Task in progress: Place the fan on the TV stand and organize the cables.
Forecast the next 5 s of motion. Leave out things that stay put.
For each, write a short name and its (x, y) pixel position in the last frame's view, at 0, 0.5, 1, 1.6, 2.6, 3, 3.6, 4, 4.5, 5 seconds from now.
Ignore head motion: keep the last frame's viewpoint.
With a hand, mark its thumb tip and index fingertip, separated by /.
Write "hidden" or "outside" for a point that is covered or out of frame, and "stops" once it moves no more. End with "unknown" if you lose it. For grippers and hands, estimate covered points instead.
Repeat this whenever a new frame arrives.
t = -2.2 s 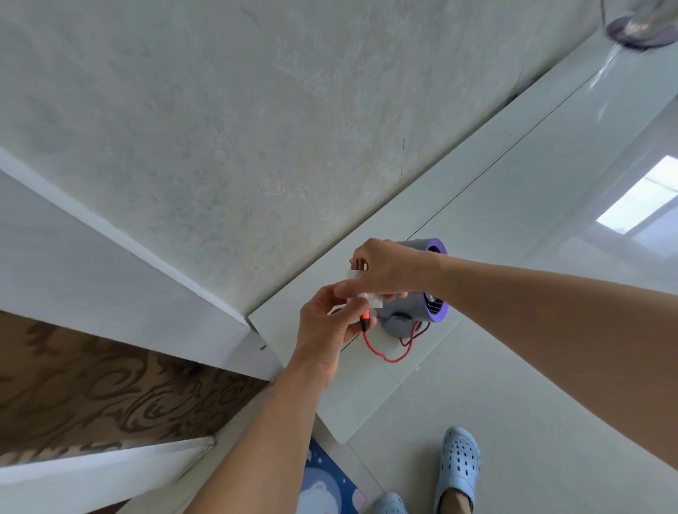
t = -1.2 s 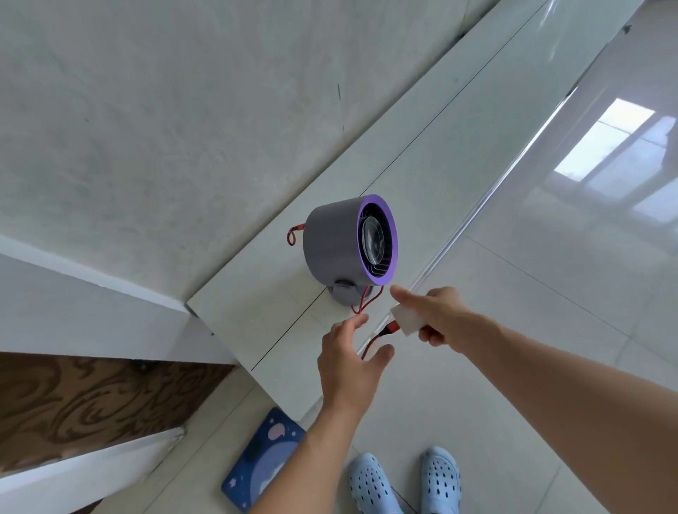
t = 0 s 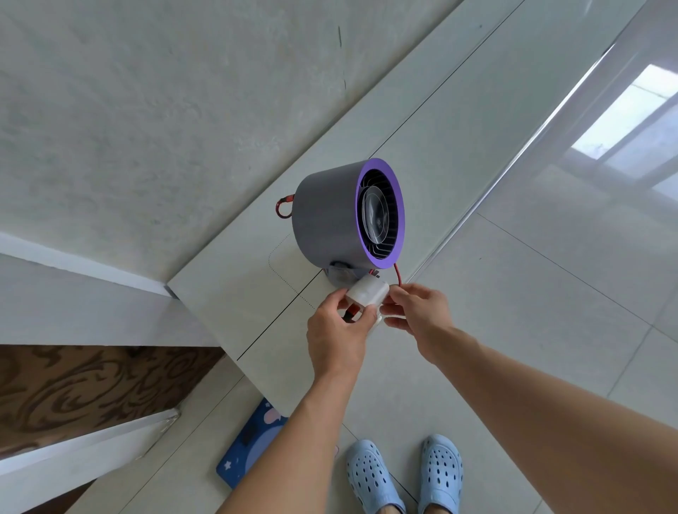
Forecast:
white power adapter: (367, 291) (371, 287) (385, 287) (420, 288) (561, 234) (550, 121) outside outside outside outside
red charging cable: (398, 277) (394, 278) (395, 277) (403, 269) (448, 272) (471, 140) (419, 3) (343, 44) (384, 90) (365, 133)
left hand: (374, 304)/(359, 295) (380, 300)/(364, 287) (388, 298)/(370, 277) (394, 295)/(392, 297) (410, 290)/(409, 300) (460, 152)/(485, 176) outside outside (290, 6)/(308, 43) (327, 105)/(333, 102)
right hand: (391, 293)/(385, 295) (402, 305)/(391, 296) (392, 286)/(400, 293) (418, 279)/(419, 289) (566, 229)/(583, 228) (543, 126)/(575, 107) (525, 14)/outside outside outside outside

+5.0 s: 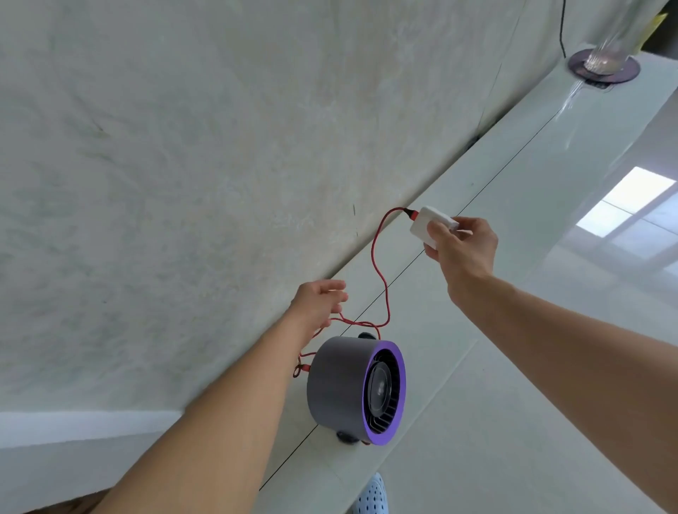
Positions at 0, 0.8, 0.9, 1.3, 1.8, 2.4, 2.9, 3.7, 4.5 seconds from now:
white power adapter: (432, 227) (431, 250) (429, 253) (412, 292) (395, 304) (392, 298) (362, 308) (332, 303) (314, 297)
red charging cable: (371, 323) (374, 331) (368, 326) (343, 307) (338, 313) (337, 315) (339, 319) (330, 306) (258, 330)
left hand: (341, 292)/(346, 283) (354, 327)/(355, 326) (355, 318)/(354, 319) (338, 274)/(338, 279) (340, 287)/(345, 297) (348, 302)/(344, 297) (354, 318)/(356, 292) (339, 301)/(327, 272) (297, 281)/(295, 287)
right hand: (436, 222)/(451, 219) (433, 246)/(446, 247) (431, 250)/(444, 251) (413, 290)/(424, 289) (401, 299)/(402, 298) (396, 292)/(404, 289) (368, 296)/(368, 302) (372, 300)/(366, 305) (306, 299)/(320, 287)

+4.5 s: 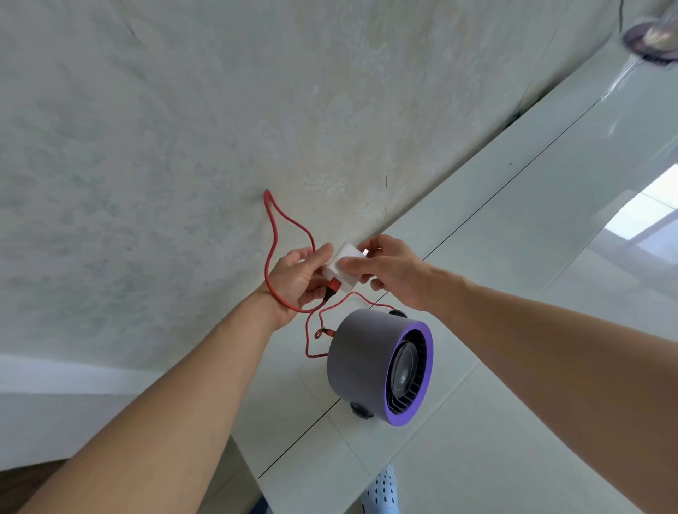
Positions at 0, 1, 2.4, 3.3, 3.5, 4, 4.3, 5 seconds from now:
white power adapter: (346, 266) (345, 328) (380, 367) (412, 454) (411, 465) (389, 461) (380, 459) (380, 460)
red charging cable: (286, 297) (246, 389) (304, 371) (334, 400) (334, 397) (316, 387) (322, 365) (307, 412)
left hand: (330, 248)/(325, 256) (243, 395)/(263, 393) (360, 419)/(363, 393) (336, 434)/(353, 427) (305, 424)/(320, 421) (326, 395)/(330, 389) (345, 371)/(337, 353) (314, 421)/(328, 426)
right hand: (340, 267)/(353, 257) (329, 313)/(348, 310) (369, 359)/(378, 346) (400, 446)/(406, 440) (401, 432)/(408, 444) (381, 432)/(390, 414) (373, 429)/(377, 418) (369, 432)/(372, 422)

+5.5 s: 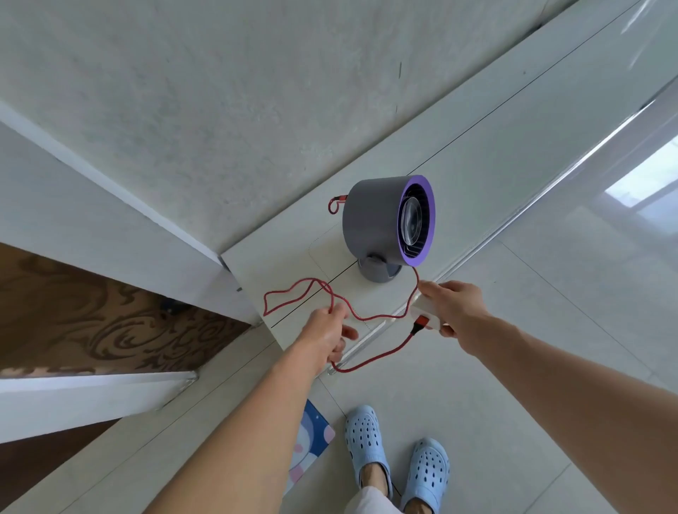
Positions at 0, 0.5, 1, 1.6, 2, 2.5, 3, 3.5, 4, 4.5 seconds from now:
white power adapter: (427, 313) (554, 305) (645, 321) outside outside outside outside outside (647, 112) outside
red charging cable: (331, 297) (383, 314) (540, 229) outside outside outside outside outside outside outside
left hand: (341, 304)/(348, 316) (387, 323)/(405, 328) (578, 246)/(632, 259) outside outside outside outside outside outside/(201, 30) outside
right hand: (418, 284)/(423, 296) (550, 269)/(561, 283) (630, 290)/(623, 288) outside outside outside outside outside outside outside

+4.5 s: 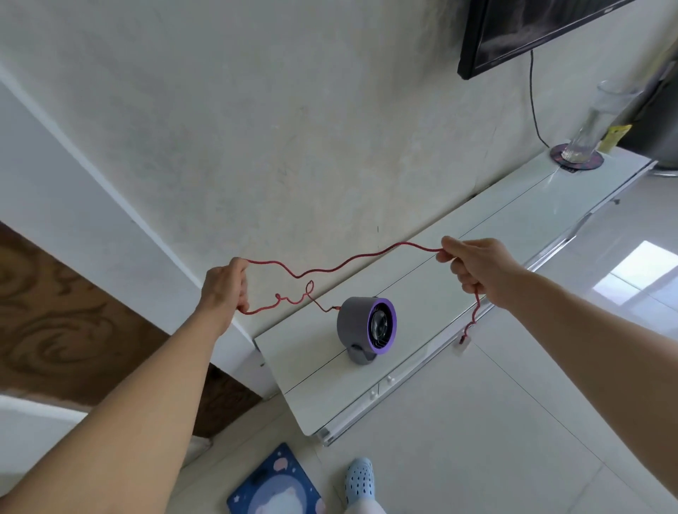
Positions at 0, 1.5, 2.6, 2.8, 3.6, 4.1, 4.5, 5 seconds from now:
white power adapter: (461, 344) outside outside outside (334, 441) (366, 452) (356, 425) (330, 455)
red charging cable: (299, 276) (304, 407) (342, 442) (344, 447) (321, 382) (303, 367) (339, 373) (332, 371)
left hand: (242, 266)/(235, 282) (328, 428)/(333, 454) (287, 374)/(300, 377) (299, 387)/(309, 391) (322, 374)/(325, 397) (292, 370)/(307, 385) (347, 383)/(358, 394) (336, 383)/(342, 399)
right hand: (442, 243)/(439, 261) (329, 413)/(326, 438) (377, 403)/(366, 425) (385, 398)/(371, 412) (345, 366)/(344, 378) (368, 375)/(357, 376) (360, 363)/(351, 363) (361, 337)/(347, 347)

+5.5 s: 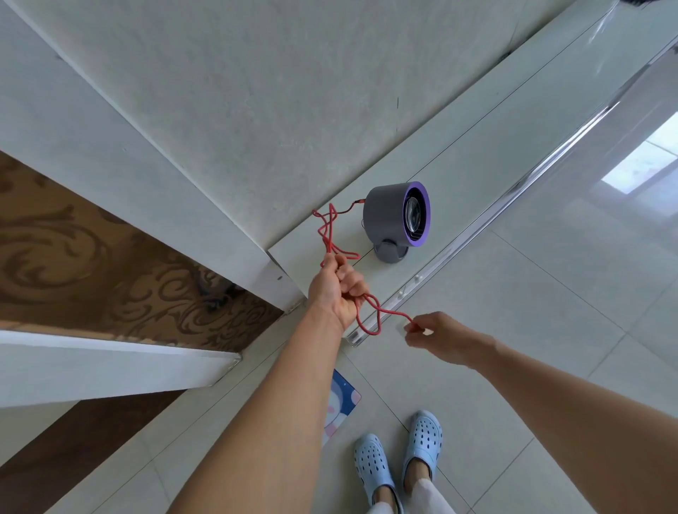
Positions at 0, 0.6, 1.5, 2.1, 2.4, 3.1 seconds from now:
white power adapter: (416, 327) (443, 282) (331, 266) (335, 254) (337, 249) (339, 245)
red charging cable: (337, 254) (346, 271) (361, 266) (356, 254) (361, 256) (362, 252)
left hand: (330, 255)/(345, 261) (354, 287)/(361, 290) (351, 264)/(361, 267) (350, 258)/(360, 257) (352, 258)/(359, 263) (352, 256)/(359, 264)
right hand: (407, 338)/(408, 343) (449, 290)/(441, 293) (383, 270)/(383, 283) (353, 277)/(360, 276) (362, 274)/(367, 271) (371, 272)/(375, 262)

